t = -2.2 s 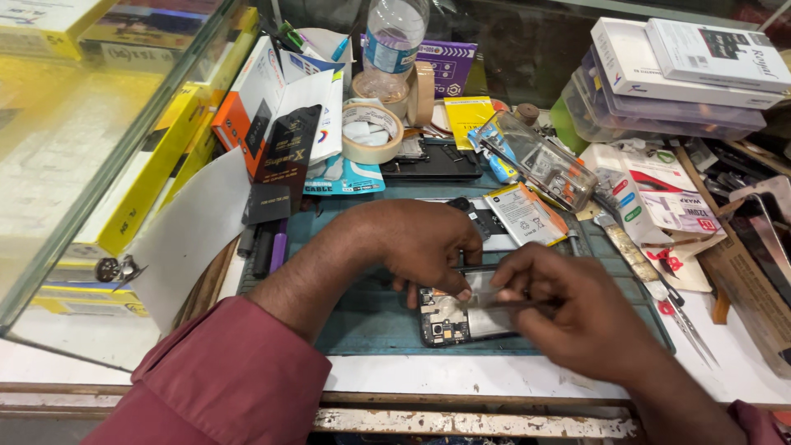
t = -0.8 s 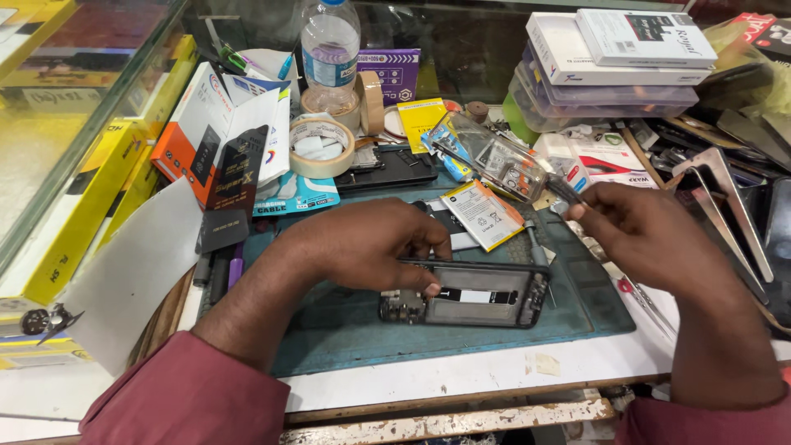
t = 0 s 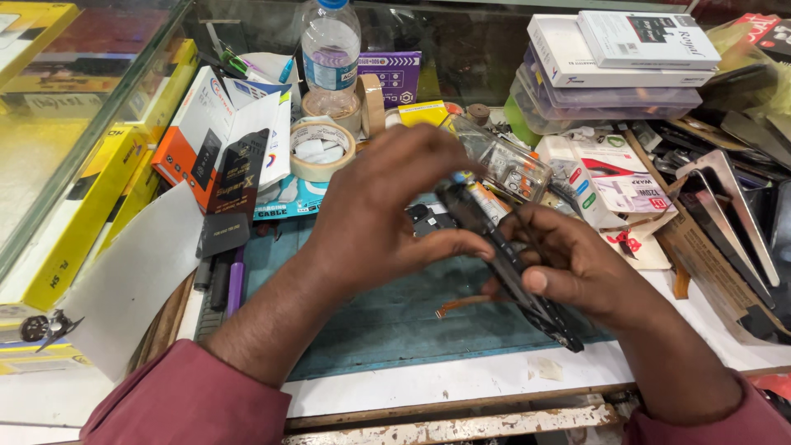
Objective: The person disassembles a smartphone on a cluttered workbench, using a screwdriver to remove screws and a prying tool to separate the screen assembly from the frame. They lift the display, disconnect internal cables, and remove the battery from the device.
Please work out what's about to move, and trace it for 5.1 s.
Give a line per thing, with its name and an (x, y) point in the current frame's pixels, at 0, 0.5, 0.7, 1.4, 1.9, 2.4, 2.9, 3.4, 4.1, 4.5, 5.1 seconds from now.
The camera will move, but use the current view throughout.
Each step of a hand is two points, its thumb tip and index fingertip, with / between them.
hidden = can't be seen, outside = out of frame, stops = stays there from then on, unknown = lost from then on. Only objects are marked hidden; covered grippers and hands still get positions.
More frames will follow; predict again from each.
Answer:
black opened smartphone: (507, 263) (484, 243) (469, 240) (442, 254) (443, 255) (436, 260) (427, 269) (419, 275) (419, 285) (422, 287) (424, 293)
long thin metal prying tool: (531, 241) (530, 237) (559, 238) (675, 239) (667, 251) (691, 156) (670, 219) (665, 228) (679, 218) (673, 244) (685, 234)
left hand: (487, 258)/(476, 166) (481, 224)/(491, 150) (462, 203)/(490, 145) (437, 186)/(506, 199) (429, 172)/(509, 190) (442, 182)/(494, 218) (460, 185)/(485, 253) (460, 188)/(476, 267) (486, 222)/(469, 272) (498, 230)/(487, 266) (501, 258)/(492, 273)
right hand: (535, 278)/(498, 239) (479, 296)/(505, 225) (488, 283)/(507, 227) (639, 205)/(597, 184) (573, 227)/(559, 200) (542, 172)/(529, 160) (551, 217)/(548, 204) (534, 220)/(537, 212) (557, 233)/(542, 227) (554, 244)/(549, 240) (576, 259)/(566, 252)

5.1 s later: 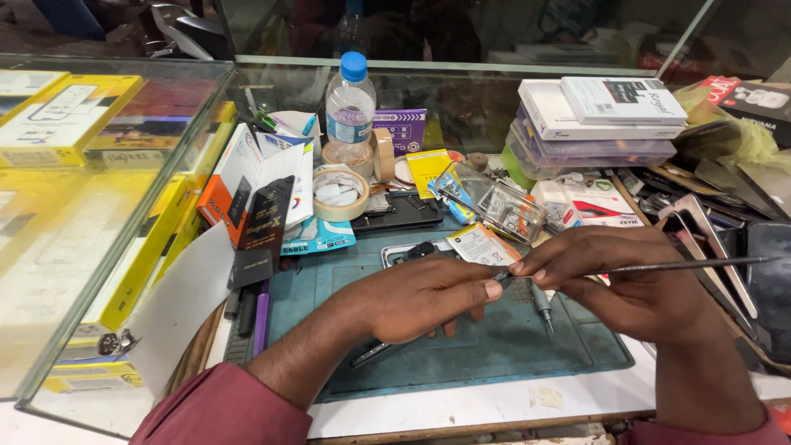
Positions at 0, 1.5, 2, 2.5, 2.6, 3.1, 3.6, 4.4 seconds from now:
black opened smartphone: (430, 319) (438, 321) (456, 338) (458, 351) (458, 351) (452, 346) (432, 330) (436, 337)
long thin metal prying tool: (643, 267) (651, 299) (663, 290) (663, 278) (664, 278) (675, 283) (654, 325) (652, 328)
left hand: (494, 287)/(489, 303) (510, 319)/(502, 290) (530, 362)/(518, 315) (529, 392)/(522, 329) (531, 393)/(525, 328) (507, 353)/(526, 313) (486, 308)/(513, 290) (495, 318)/(508, 283)
right hand: (558, 289)/(549, 283) (543, 291)/(543, 283) (575, 322)/(575, 319) (579, 343)/(585, 331) (579, 343)/(583, 332) (575, 338)/(579, 331) (537, 307)/(543, 303) (566, 317)/(554, 312)

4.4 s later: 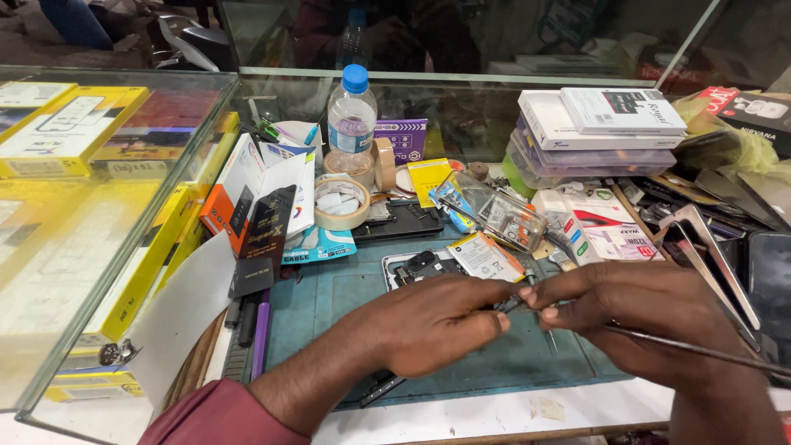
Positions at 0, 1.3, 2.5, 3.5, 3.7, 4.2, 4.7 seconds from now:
black opened smartphone: (439, 346) (443, 357) (443, 367) (411, 349) (413, 350) (429, 364) (420, 355)
long thin metal prying tool: (655, 337) (669, 347) (645, 295) (637, 361) (621, 371) (633, 316) (605, 289)
left hand: (499, 327)/(510, 293) (520, 344)/(516, 324) (512, 375)/(514, 349) (488, 316)/(483, 334) (486, 308)/(479, 331) (504, 350)/(494, 351) (491, 340)/(486, 331)
right hand: (569, 326)/(557, 321) (579, 352)/(561, 337) (565, 360)/(566, 352) (534, 319)/(533, 317) (528, 313)/(525, 310) (544, 352)/(544, 339) (553, 318)/(542, 316)

